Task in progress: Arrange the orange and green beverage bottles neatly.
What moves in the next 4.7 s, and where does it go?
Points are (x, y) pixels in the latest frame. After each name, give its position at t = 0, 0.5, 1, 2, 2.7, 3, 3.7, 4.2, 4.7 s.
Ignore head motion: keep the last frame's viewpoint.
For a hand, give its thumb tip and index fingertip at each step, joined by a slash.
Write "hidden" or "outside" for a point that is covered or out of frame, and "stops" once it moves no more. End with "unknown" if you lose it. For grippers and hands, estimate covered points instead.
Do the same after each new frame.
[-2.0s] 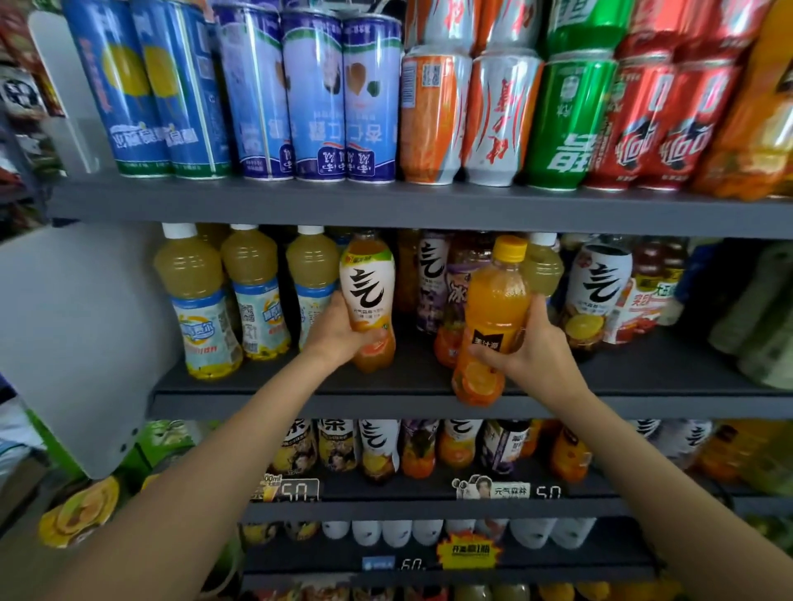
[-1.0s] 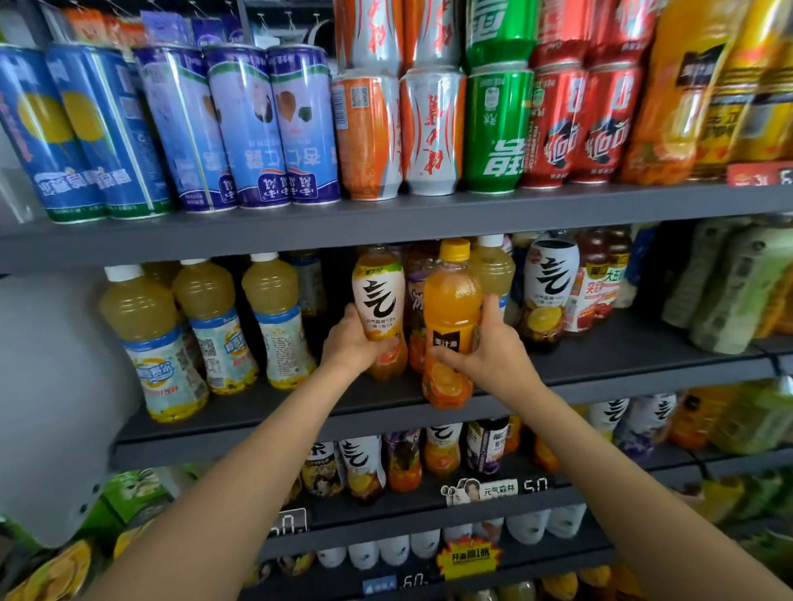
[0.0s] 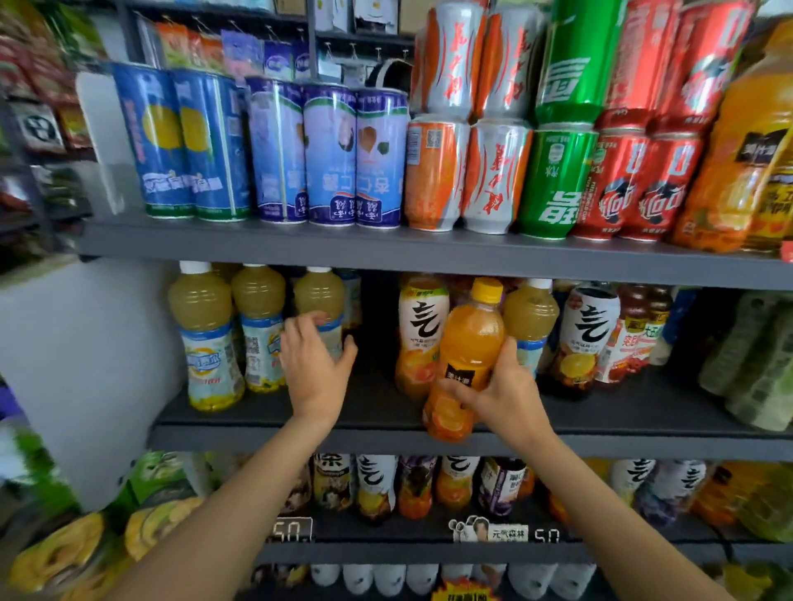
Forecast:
orange juice bottle with yellow cap: (466, 361) (366, 332) (368, 319) stops
yellow drink bottle with blue label: (528, 335) (528, 335) (528, 335) (528, 335) (456, 378) (290, 353) (262, 334) (267, 314) (278, 313)
yellow drink bottle with blue label: (321, 316) (315, 326) (309, 327) (322, 320) (322, 320) (322, 320) (314, 327) stops
left hand: (346, 337)/(320, 318) (330, 341)/(296, 332) (323, 349)/(290, 329) (465, 422)/(471, 398) (483, 433)/(443, 405) (313, 415)/(275, 383) (267, 370)/(238, 349) (272, 351)/(244, 332) (277, 402)/(275, 350)
right hand: (436, 380)/(483, 338) (340, 341)/(390, 305) (349, 326)/(385, 318) (524, 377)/(547, 360) (460, 430)/(466, 378) (278, 410)/(307, 371) (302, 362)/(332, 348) (302, 355)/(330, 343) (297, 360)/(326, 346)

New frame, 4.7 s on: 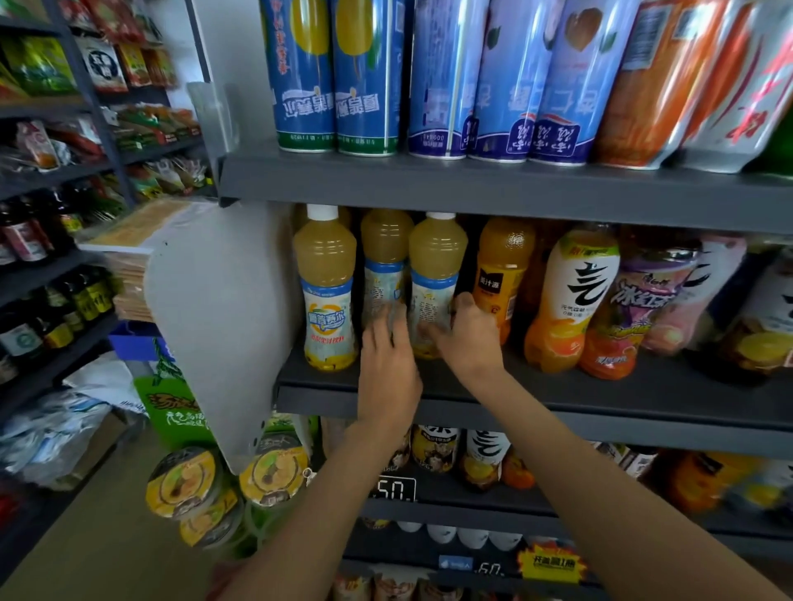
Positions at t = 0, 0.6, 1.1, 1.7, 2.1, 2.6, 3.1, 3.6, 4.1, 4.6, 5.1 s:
yellow drink bottle with blue label: (435, 285) (381, 285) (389, 296) stops
iced tea bottle with purple cap: (527, 458) (527, 458) (527, 458) (527, 458) (531, 453) (539, 458) outside outside outside outside outside
left hand: (399, 368)/(397, 311) (370, 369)/(370, 328) (539, 430)/(544, 399) (547, 523)/(545, 493) (543, 508)/(534, 478) (527, 515)/(513, 484) outside outside outside outside outside
right hand: (421, 324)/(450, 309) (374, 338)/(403, 314) (620, 410)/(622, 414) (580, 454)/(600, 421) (552, 461)/(565, 429) (536, 477)/(574, 453) outside outside outside outside outside

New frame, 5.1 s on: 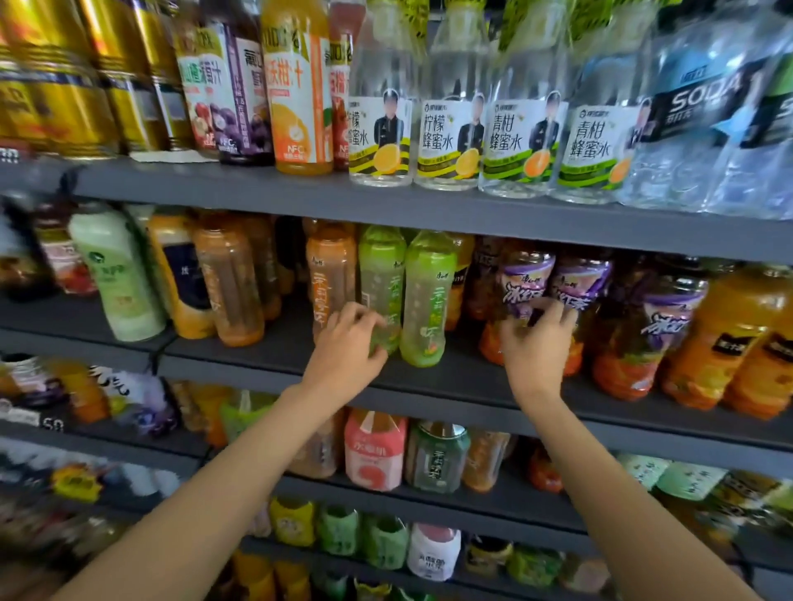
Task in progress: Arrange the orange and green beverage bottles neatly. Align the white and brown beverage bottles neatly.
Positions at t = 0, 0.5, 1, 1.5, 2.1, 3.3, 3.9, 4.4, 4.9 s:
brown tea bottle: (230, 279) (230, 279) (231, 277) (270, 281) (280, 268) (277, 277) (267, 277) stops
orange juice bottle with yellow cap: hidden hidden (207, 414) (207, 414) (207, 414) (207, 414) (207, 414) (212, 400) (68, 422)
left hand: (383, 343)/(383, 322) (295, 357)/(292, 331) (144, 351)/(133, 312) (167, 340)/(170, 307) (185, 300)/(166, 271) (170, 345)/(174, 315) (146, 421)/(153, 398) (100, 428)/(110, 404) (53, 445)/(88, 391)
right hand: (510, 319)/(531, 307) (340, 336)/(353, 316) (199, 299)/(259, 269) (239, 302)/(288, 297) (226, 271)/(265, 251) (253, 314)/(299, 311) (198, 411)/(210, 403) (184, 384)/(233, 390) (24, 408)/(75, 409)

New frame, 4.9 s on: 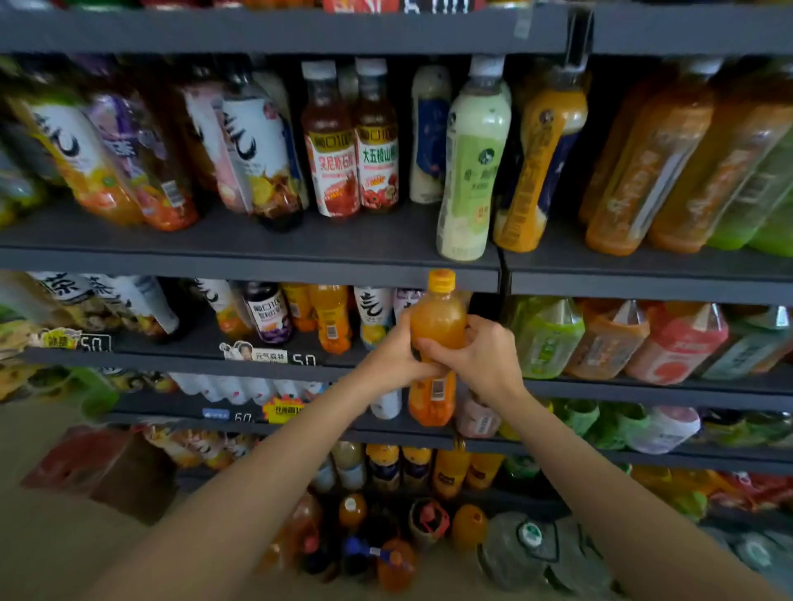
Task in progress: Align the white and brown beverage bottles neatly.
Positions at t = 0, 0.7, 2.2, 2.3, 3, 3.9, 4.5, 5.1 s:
iced tea bottle with purple cap: (139, 151) (139, 151) (197, 181) (247, 192) outside outside hidden hidden
orange juice bottle with yellow cap: (436, 349) (98, 213) (30, 156) stops
left hand: (452, 372)/(439, 316) (123, 192)/(87, 187) (193, 232)/(203, 197) (253, 257)/(260, 221) outside outside (447, 380)/(437, 360) (97, 365)/(70, 305)
right hand: (418, 338)/(447, 335) (190, 211)/(205, 200) (146, 205)/(163, 170) (194, 217)/(212, 169) outside outside (560, 260)/(550, 204) (240, 237)/(284, 185)

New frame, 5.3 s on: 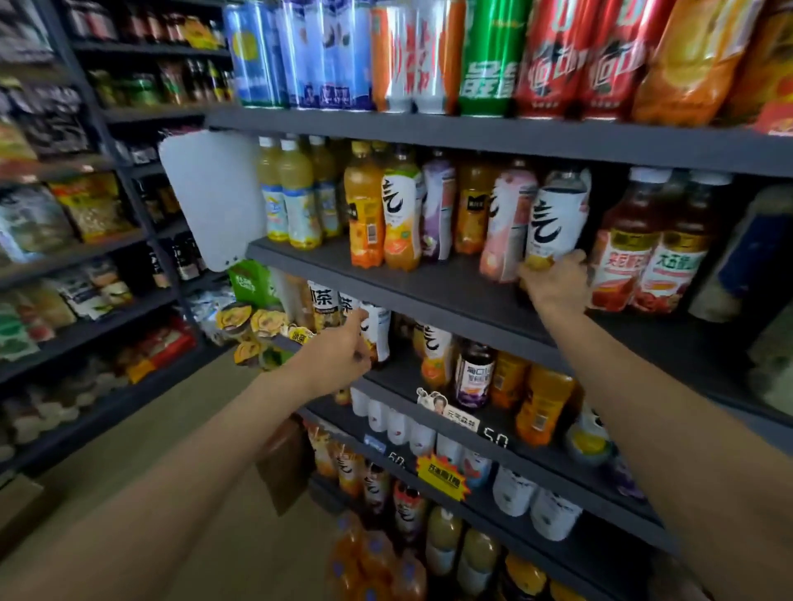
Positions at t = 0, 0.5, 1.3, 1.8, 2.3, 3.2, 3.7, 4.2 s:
white-label cola soda bottle: (553, 229) (526, 236) (428, 226) (411, 219) stops
pink peach soda bottle: (507, 223) (507, 223) (507, 223) (507, 223) (506, 225) (387, 351) (400, 345) (396, 336)
left hand: (370, 352)/(369, 306) (403, 296)/(414, 263) (381, 238)/(389, 210) (418, 245)/(416, 219) (418, 247)/(416, 215) (345, 279)/(351, 263) (322, 296)/(330, 281) (358, 274)/(366, 254)
right hand: (514, 263)/(566, 258) (492, 256)/(548, 256) (406, 254)/(440, 245) (419, 260)/(439, 246) (483, 223)/(540, 220) (364, 360)/(406, 341) (390, 344)/(425, 339) (386, 215)/(419, 213)

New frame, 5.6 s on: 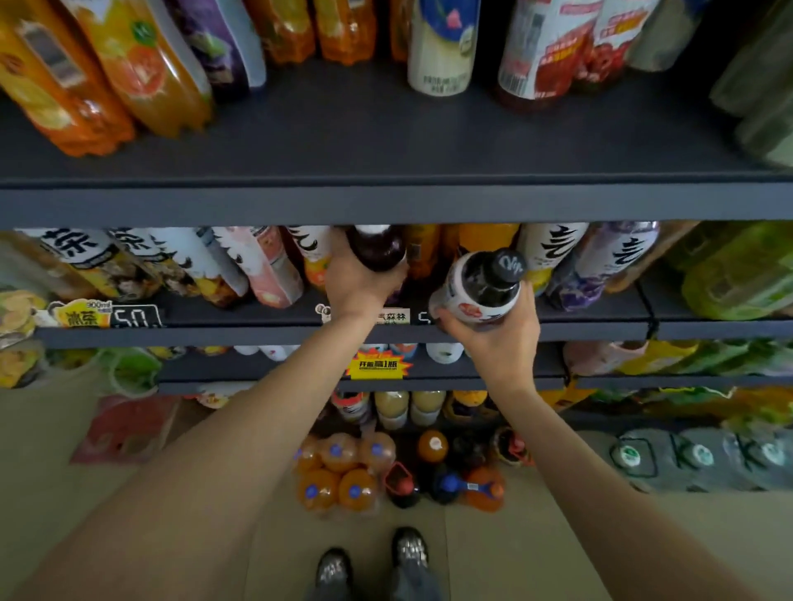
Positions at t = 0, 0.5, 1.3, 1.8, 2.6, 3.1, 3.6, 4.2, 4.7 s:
white-label cola soda bottle: (481, 289) (376, 255) hidden hidden hidden hidden (366, 265) stops
grape juice bottle with white cap: (375, 248) (282, 286) (455, 263) hidden hidden hidden hidden hidden hidden
orange juice bottle with yellow cap: (487, 238) (487, 238) (487, 238) (487, 238) (487, 238) (487, 238) (487, 238) (487, 238) (476, 258)
left hand: (406, 257)/(357, 225) (326, 314)/(268, 263) (509, 312)/(481, 211) unknown
right hand: (438, 311)/(485, 274) (350, 282)/(391, 249) (468, 209)/(441, 237) unknown

